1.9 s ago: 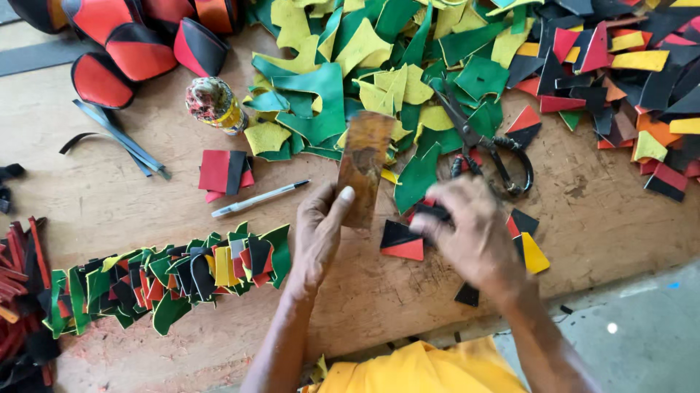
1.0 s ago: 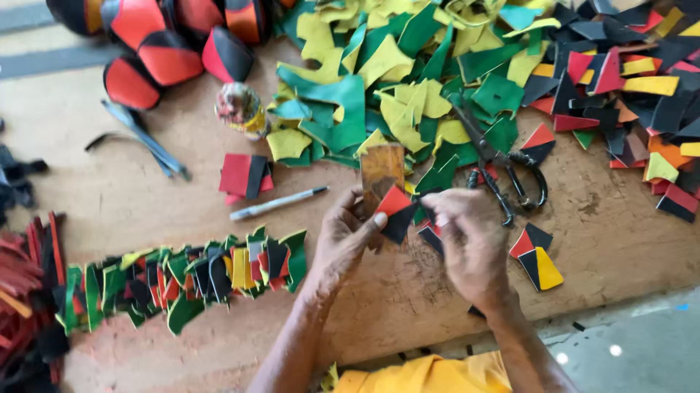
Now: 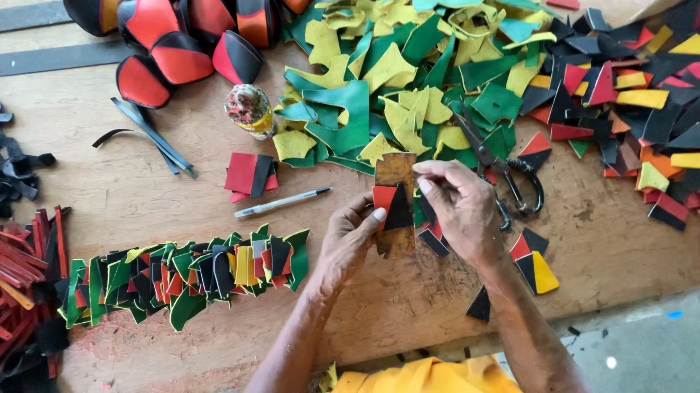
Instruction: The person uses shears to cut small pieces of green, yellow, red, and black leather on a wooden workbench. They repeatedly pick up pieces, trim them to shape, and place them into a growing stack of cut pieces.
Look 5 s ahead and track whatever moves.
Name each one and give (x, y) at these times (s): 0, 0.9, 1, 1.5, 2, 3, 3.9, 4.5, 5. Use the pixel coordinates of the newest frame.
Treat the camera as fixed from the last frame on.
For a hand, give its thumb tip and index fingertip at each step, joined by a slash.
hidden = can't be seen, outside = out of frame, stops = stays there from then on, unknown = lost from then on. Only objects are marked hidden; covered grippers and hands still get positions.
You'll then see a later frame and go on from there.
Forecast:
brown rectangular template: (395, 205) (395, 193) (395, 192) (393, 195) (395, 198) (396, 197) (384, 189) stops
red and black leather patch: (392, 206) (388, 195) (387, 195) (387, 197) (390, 202) (392, 200) (380, 196) stops
left hand: (383, 209)/(393, 195) (371, 192)/(387, 185) (370, 191)/(386, 184) (352, 182)/(386, 180) (383, 202)/(395, 188) (381, 200)/(393, 187) (373, 194)/(387, 181) (375, 193)/(386, 180) (347, 181)/(378, 184)
right hand: (421, 183)/(420, 171) (401, 212)/(401, 172) (400, 215)/(400, 174) (402, 207)/(402, 166) (424, 184)/(413, 159) (406, 198)/(410, 157) (386, 224)/(404, 160) stops

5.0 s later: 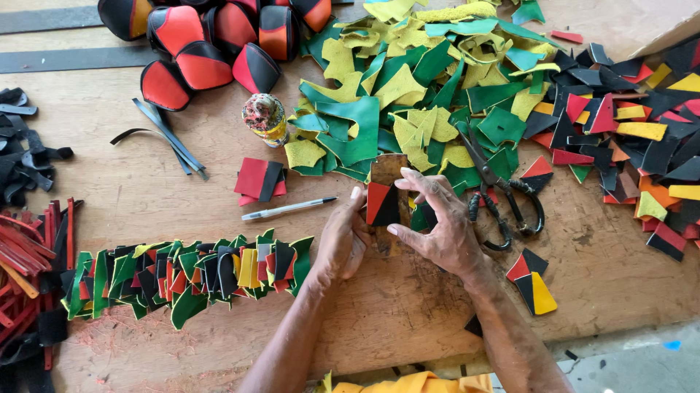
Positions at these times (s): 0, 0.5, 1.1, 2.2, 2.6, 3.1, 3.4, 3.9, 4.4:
brown rectangular template: (388, 203) (399, 211) (398, 204) (398, 212) (399, 212) (399, 211) (398, 212) (398, 214) (390, 197)
left hand: (350, 190)/(380, 195) (392, 234)/(395, 206) (373, 203)/(397, 187) (383, 211)/(388, 195) (381, 214)/(388, 197) (382, 215)/(386, 197) stops
right hand: (388, 229)/(406, 169) (402, 218)/(380, 200) (409, 204)/(408, 197) (409, 202)/(411, 185) (409, 203)/(413, 186) (410, 199)/(415, 180) (410, 200)/(412, 177) (404, 206)/(412, 174) (389, 225)/(395, 192)

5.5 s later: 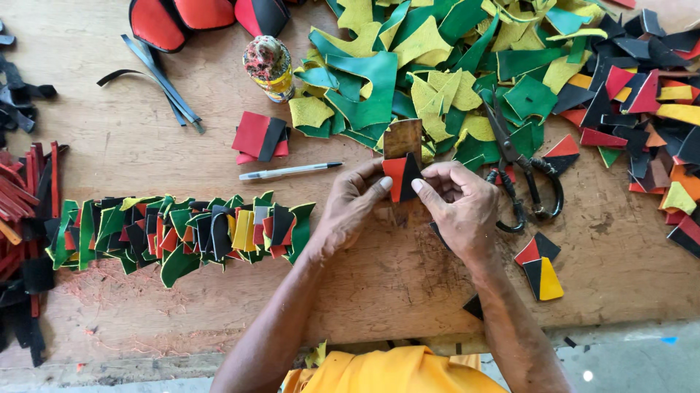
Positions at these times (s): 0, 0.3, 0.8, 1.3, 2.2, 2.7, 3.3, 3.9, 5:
brown rectangular template: (402, 169) (407, 172) (411, 181) (414, 185) (416, 188) (414, 190) (416, 195) (412, 203) (402, 189)
red and black leather patch: (401, 177) (403, 176) (402, 179) (405, 180) (407, 188) (406, 190) (406, 195) (403, 198) (394, 192)
left hand: (392, 179)/(399, 160) (389, 174)/(402, 164) (402, 191)/(408, 173) (401, 190)/(408, 175) (403, 195)/(412, 177) (403, 197)/(410, 179) (403, 186)/(413, 182) (414, 197)/(417, 183) (403, 192)/(406, 177)
right hand: (417, 182)/(426, 174) (417, 181)/(426, 176) (418, 184)/(426, 177) (439, 170)/(437, 164) (434, 179)/(433, 165) (435, 174)/(431, 164) (425, 190)/(433, 178) (420, 194)/(433, 188) (436, 117)/(449, 89)

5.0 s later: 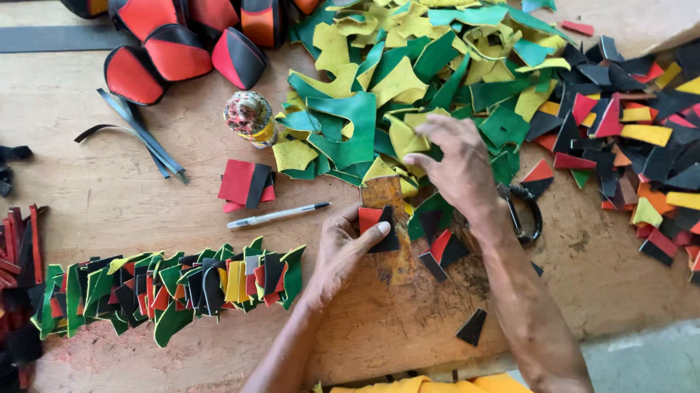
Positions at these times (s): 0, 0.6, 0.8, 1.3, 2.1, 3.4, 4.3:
brown rectangular template: (385, 225) (410, 264) (416, 271) (408, 259) (376, 225) (382, 226) (371, 221)
red and black leather patch: (377, 228) (395, 251) (400, 259) (395, 253) (365, 224) (369, 224) (361, 221)
long green leather scrap with yellow back: hidden hidden hidden hidden (398, 152) (398, 152) (390, 137)
pointed green and yellow leather scrap: (417, 129) (469, 134) (433, 124) stops
leaf-shaped green and yellow leather scrap: (406, 144) (406, 144) (406, 144) (409, 144) (446, 174) (450, 182) hidden
left hand: (386, 228)/(388, 212) (405, 262)/(409, 254) (407, 271)/(417, 258) (405, 256)/(409, 245) (375, 221)/(377, 218) (380, 223)/(382, 214) (372, 217)/(373, 206)
right hand: (413, 153)/(424, 127) (473, 136)/(481, 129) (471, 130)/(479, 104) (414, 169)/(427, 142) (445, 173)/(439, 150) (441, 212)/(440, 174) (397, 158)/(408, 149)

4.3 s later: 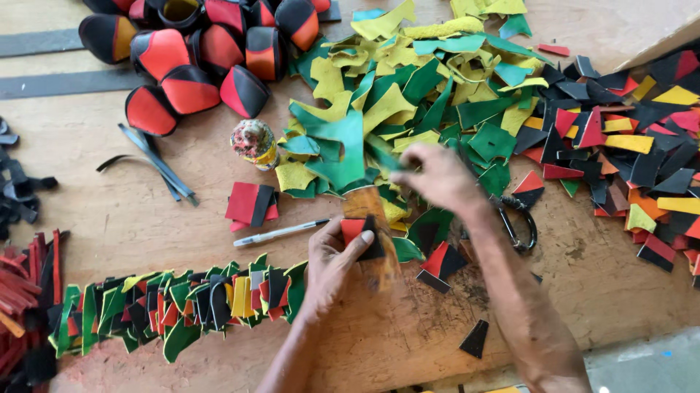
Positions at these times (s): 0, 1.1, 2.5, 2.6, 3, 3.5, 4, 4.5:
brown rectangular template: (371, 237) (377, 231) (382, 257) (383, 258) (385, 256) (380, 238) (404, 255) (404, 255)
red and black leather patch: (361, 237) (366, 230) (367, 233) (367, 232) (368, 229) (366, 230) (377, 224) (377, 224)
long green leather scrap with yellow back: (385, 158) (402, 204) (389, 206) (388, 204) (388, 205) (391, 203) (396, 216) (392, 199)
left hand: (371, 233)/(372, 223) (375, 227)/(373, 222) (379, 231)/(376, 225) (378, 231)/(370, 216) (377, 228)/(370, 214) (376, 229)/(361, 209) (356, 186)/(336, 174) (372, 203)/(373, 188)
right hand: (393, 178)/(402, 169) (423, 221)/(413, 189) (397, 226)/(394, 197) (398, 227)/(395, 198) (398, 226)/(394, 196) (399, 225)/(397, 195) (411, 240)/(401, 224) (408, 215)/(415, 195)

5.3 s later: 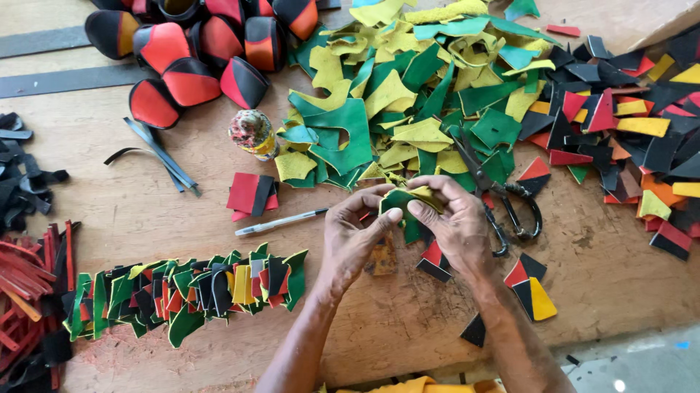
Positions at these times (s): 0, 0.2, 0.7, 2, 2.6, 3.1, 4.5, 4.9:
black metal shears: (490, 189) (490, 189) (490, 189) (490, 189) (486, 193) (434, 274) (459, 219) (502, 186)
long green leather scrap with yellow back: (405, 203) (407, 188) (412, 192) (418, 201) (403, 195) (379, 163) (407, 180) (437, 189)
left hand: (397, 214)/(391, 210) (392, 206)/(390, 201) (417, 216)/(407, 202) (415, 213)/(408, 196) (398, 196)/(405, 188) (372, 170)/(379, 165) (397, 184)/(394, 170) (430, 186)/(425, 184)
right hand: (408, 204)/(410, 182) (416, 203)/(426, 163) (428, 204)/(429, 181) (427, 210)/(429, 194) (490, 222)/(506, 204) (429, 320)/(419, 296) (435, 241)/(449, 246) (492, 206)/(517, 185)

